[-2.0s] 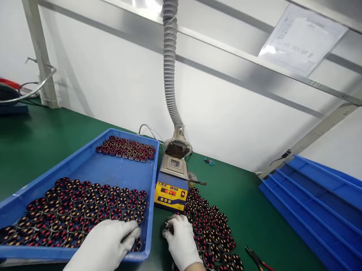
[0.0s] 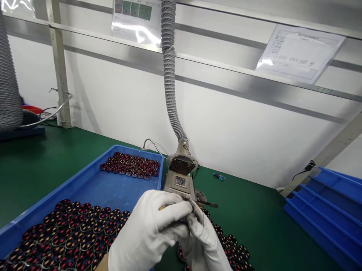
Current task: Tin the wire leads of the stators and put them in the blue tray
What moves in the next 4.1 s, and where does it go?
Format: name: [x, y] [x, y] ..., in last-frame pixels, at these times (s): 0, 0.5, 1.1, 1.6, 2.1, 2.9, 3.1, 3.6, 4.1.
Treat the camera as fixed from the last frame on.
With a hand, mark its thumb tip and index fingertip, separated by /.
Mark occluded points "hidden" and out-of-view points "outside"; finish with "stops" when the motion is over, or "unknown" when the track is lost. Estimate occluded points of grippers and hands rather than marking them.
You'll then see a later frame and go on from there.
round stator with red and copper windings: [184, 218] [182, 222] [180, 221] [177, 222] [187, 220] [181, 220] [178, 222] [182, 219] [176, 224]
left hand: [185, 218]/[194, 210] [183, 234]/[193, 210] [177, 218]/[184, 217] [173, 214]/[182, 218] [190, 241]/[196, 209] [164, 225]/[177, 216] [161, 225]/[172, 218] [167, 219]/[179, 226] [177, 201]/[181, 201]
right hand: [185, 211]/[182, 194] [187, 215]/[179, 201] [182, 218]/[177, 203] [180, 211]/[176, 204] [198, 211]/[188, 199] [191, 217]/[179, 206] [185, 222]/[177, 204] [183, 219]/[184, 204] [172, 215]/[179, 220]

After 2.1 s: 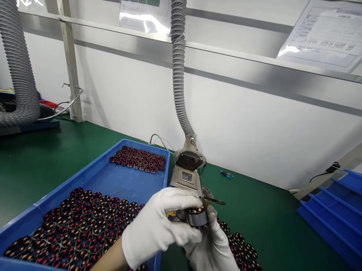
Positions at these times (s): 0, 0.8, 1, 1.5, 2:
round stator with red and copper windings: [196, 216] [191, 216] [187, 217] [192, 214] [186, 219]
left hand: [199, 237]/[207, 206] [173, 219]/[187, 212] [170, 219]/[182, 213] [176, 214]/[189, 222] [187, 197]/[191, 197]
right hand: [209, 208]/[197, 195] [201, 213]/[188, 201] [195, 218]/[186, 200] [192, 215]/[192, 200] [181, 210]/[189, 216]

